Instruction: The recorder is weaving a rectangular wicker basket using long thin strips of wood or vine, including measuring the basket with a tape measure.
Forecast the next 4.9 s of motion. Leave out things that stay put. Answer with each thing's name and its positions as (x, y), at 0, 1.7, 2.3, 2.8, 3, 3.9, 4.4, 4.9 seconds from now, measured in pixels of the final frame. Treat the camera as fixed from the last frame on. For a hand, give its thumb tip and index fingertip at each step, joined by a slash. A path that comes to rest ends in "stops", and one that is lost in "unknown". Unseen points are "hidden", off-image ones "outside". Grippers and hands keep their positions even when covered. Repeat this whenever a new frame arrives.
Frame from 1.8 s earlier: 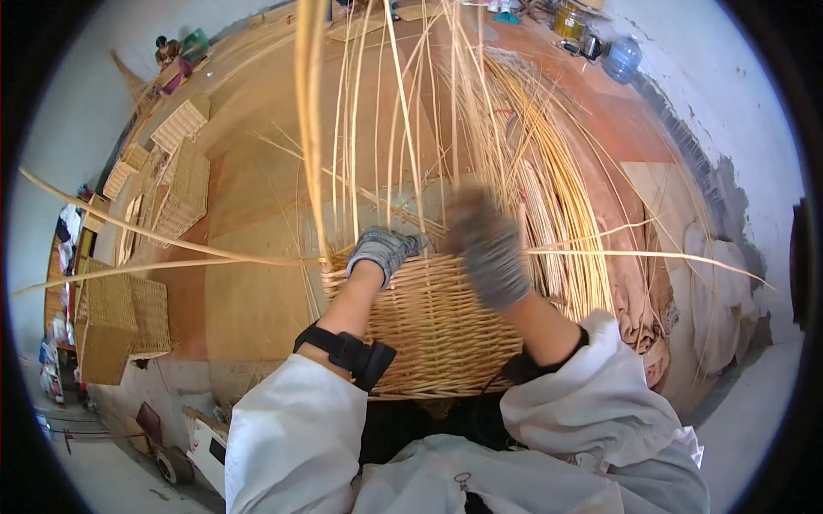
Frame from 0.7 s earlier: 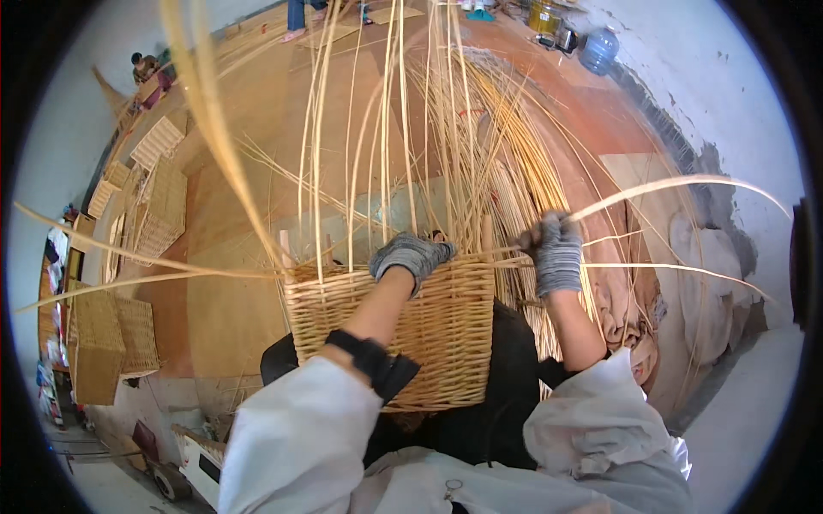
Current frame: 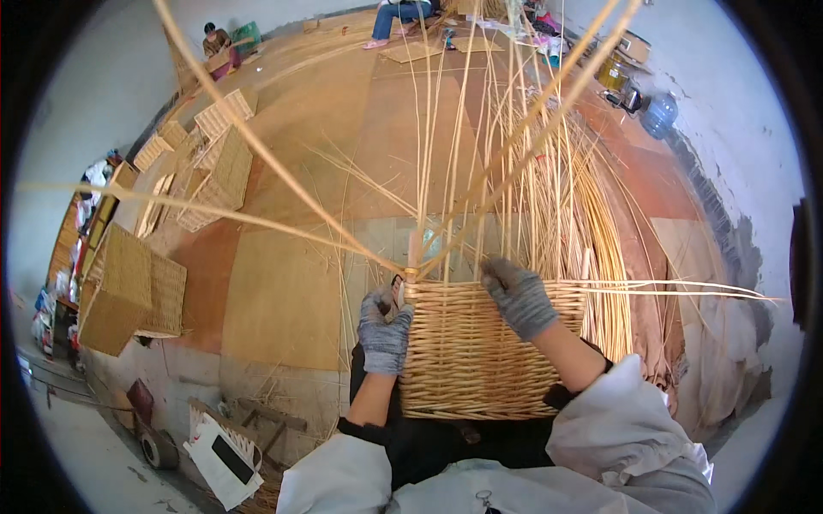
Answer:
rectangular wicker basket with long loose strips: (482, 347) (473, 349) (496, 351) (505, 344) (490, 343) (497, 339) (498, 339) (508, 332)
left hand: (402, 314)/(385, 294) (433, 297)/(427, 292) (478, 279)/(442, 278) (481, 265)/(466, 239) (497, 283)/(484, 268) (519, 258)/(491, 269) (558, 270)/(535, 246) (589, 294)/(563, 250)
right hand: (489, 280)/(488, 270) (520, 228)/(515, 224) (524, 256)/(524, 255) (552, 253)/(551, 254) (568, 269)/(570, 268) (570, 238)/(577, 221) (626, 258)/(635, 252) (581, 193)/(580, 194)

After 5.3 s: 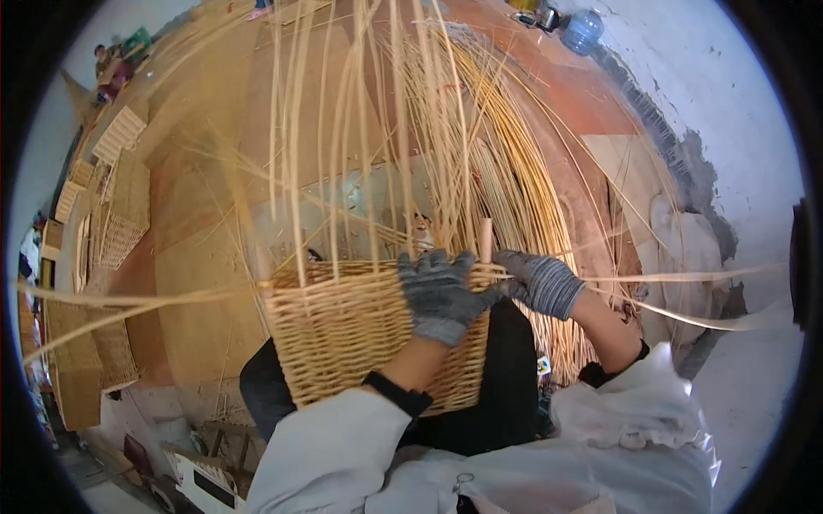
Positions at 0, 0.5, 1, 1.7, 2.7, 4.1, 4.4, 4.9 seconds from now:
rectangular wicker basket with long loose strips: (379, 334) (377, 373) (359, 365) (361, 376) (356, 367) (355, 376) (386, 352) (377, 347)
left hand: (503, 295)/(465, 254) (291, 378)/(276, 361) (242, 286)/(257, 276) (242, 312)/(251, 306) (290, 312)/(284, 286) (300, 288)/(292, 288) (352, 259)/(327, 227) (355, 262)/(326, 258)
right hand: (510, 278)/(502, 247) (465, 318)/(484, 270) (283, 269)/(281, 235) (188, 395)/(205, 380) (351, 287)/(359, 278) (374, 248)/(374, 246) (423, 235)/(424, 236) (353, 144)/(357, 106)

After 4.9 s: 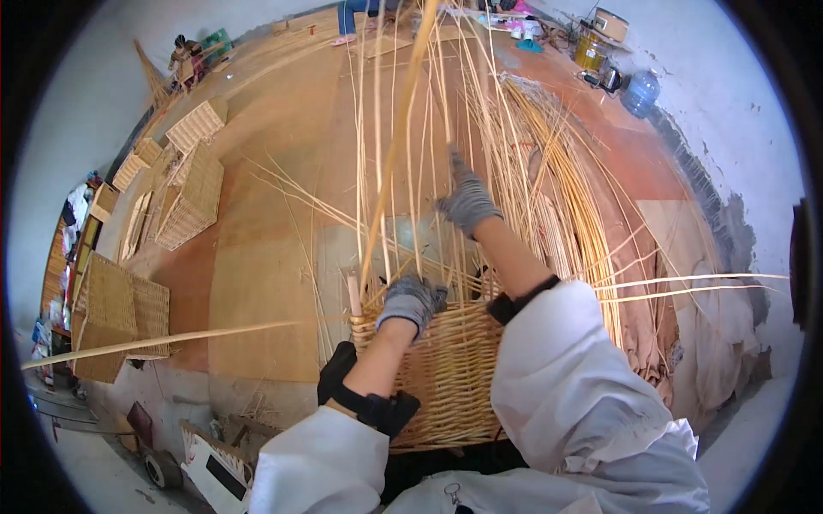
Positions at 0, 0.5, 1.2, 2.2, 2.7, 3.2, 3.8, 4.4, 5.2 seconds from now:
rectangular wicker basket with long loose strips: (450, 370) (473, 372) (470, 365) (411, 375) (428, 384) (452, 389) (436, 373) (455, 374) (471, 354)
left hand: (445, 296)/(415, 290) (471, 269)/(437, 253) (533, 284)/(502, 285) (369, 335)/(349, 313) (377, 344)/(357, 327) (409, 337)/(396, 308) (396, 308)/(380, 305) (466, 297)/(443, 279) (480, 251)/(453, 250)
right hand: (451, 197)/(457, 165) (567, 272)/(576, 266) (591, 261)/(603, 237) (357, 251)/(361, 244) (444, 282)/(442, 293) (472, 286)/(468, 296) (440, 211)/(452, 179) (546, 278)/(549, 275) (541, 234)/(548, 219)

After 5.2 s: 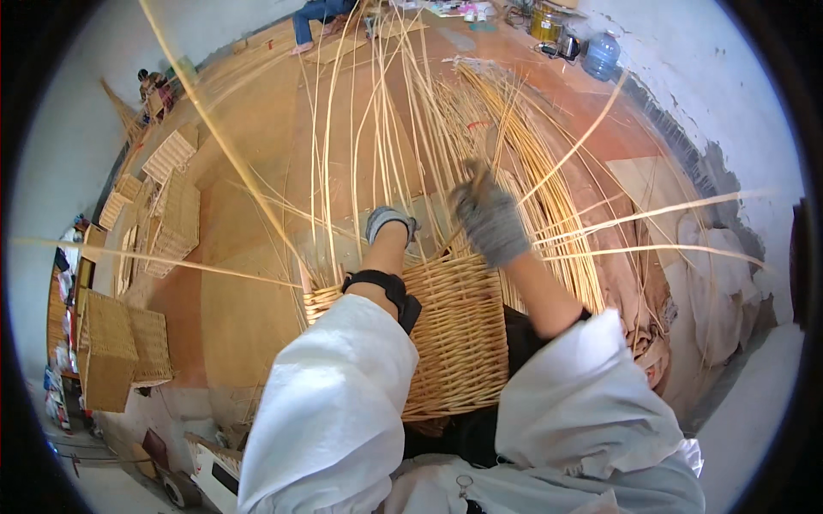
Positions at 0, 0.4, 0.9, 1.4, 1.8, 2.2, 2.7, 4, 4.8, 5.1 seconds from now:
rectangular wicker basket with long loose strips: (424, 334) (415, 340) (404, 347) (416, 344) (413, 329) (427, 331) (417, 345) (387, 371) (400, 371) (398, 372)
left hand: (417, 231)/(394, 234) (476, 257)/(459, 249) (489, 310)/(460, 268) (506, 260)/(493, 265) (565, 259)/(553, 258) (421, 239)/(420, 234) (353, 314)/(321, 295) (292, 292)/(295, 277) (341, 305)/(338, 295) (325, 320)/(298, 308)
right hand: (462, 203)/(469, 186) (514, 230)/(526, 230) (556, 253)/(546, 254) (584, 229)/(572, 242) (484, 248)/(479, 241) (479, 275)/(487, 258) (496, 255)/(500, 249) (403, 287)/(398, 285) (425, 262)/(426, 260) (423, 270)/(426, 267)

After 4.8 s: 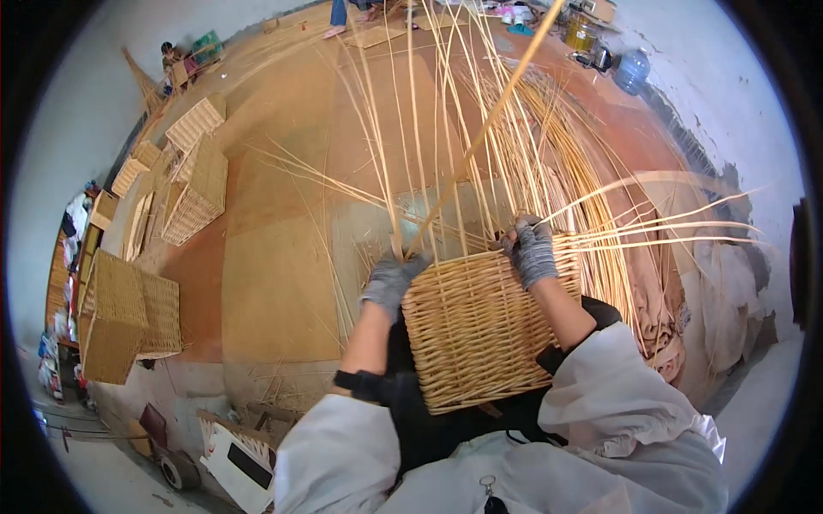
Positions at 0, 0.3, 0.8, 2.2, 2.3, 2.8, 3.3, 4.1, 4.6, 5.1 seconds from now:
rectangular wicker basket with long loose strips: (482, 328) (493, 323) (482, 316) (474, 320) (470, 321) (465, 312) (456, 325) (471, 320) (481, 316) (477, 312)
left hand: (426, 259)/(409, 255) (419, 268)/(384, 257) (495, 277)/(466, 241) (416, 280)/(376, 256) (419, 282)/(383, 256) (407, 286)/(380, 270) (425, 281)/(402, 260) (458, 283)/(429, 250) (445, 282)/(412, 264) (441, 260)/(425, 260)
right hand: (520, 219)/(519, 218) (522, 224)/(524, 222) (468, 165)/(467, 150) (606, 193)/(611, 179) (573, 194)/(579, 173) (315, 331)/(317, 324) (260, 207)/(265, 203) (551, 232)/(532, 237) (516, 239)/(525, 239) (480, 221)/(486, 210)

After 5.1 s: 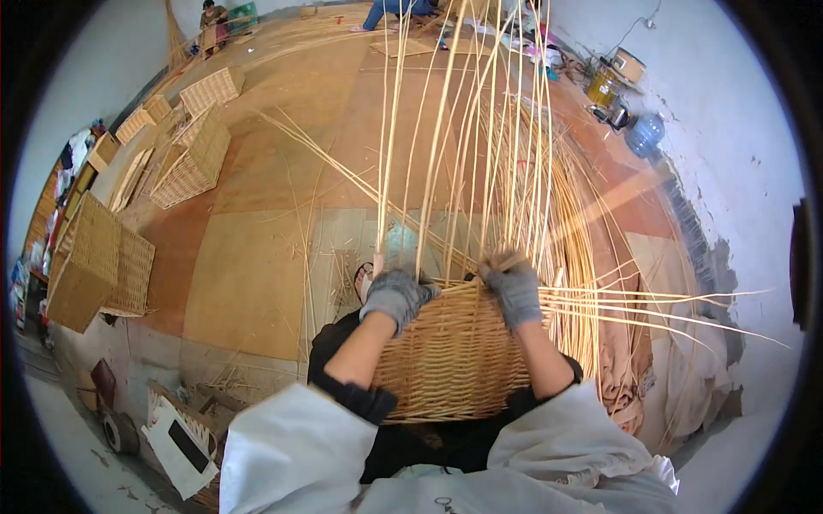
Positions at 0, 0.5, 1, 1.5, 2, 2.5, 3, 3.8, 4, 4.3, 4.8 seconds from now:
rectangular wicker basket with long loose strips: (453, 350) (458, 354) (458, 358) (475, 358) (478, 339) (466, 343) (482, 337) (499, 343) (484, 337) (532, 363) (445, 356)
left hand: (429, 291)/(413, 287) (437, 285)/(424, 279) (430, 286)/(410, 268) (451, 264)/(439, 270) (485, 292)/(471, 278) (487, 279)/(467, 276) (527, 259)/(508, 243) (552, 297)/(540, 266) (552, 268)/(528, 258) (474, 183)/(442, 155) (290, 224)/(314, 232)
right hand: (477, 263)/(485, 253) (542, 222)/(537, 225) (534, 268)/(529, 268) (542, 267)/(535, 268) (562, 267)/(556, 265) (565, 234)/(574, 214) (600, 272)/(597, 266) (619, 415)/(616, 416) (572, 449)/(567, 451) (620, 350)/(620, 339) (526, 383)/(544, 349)

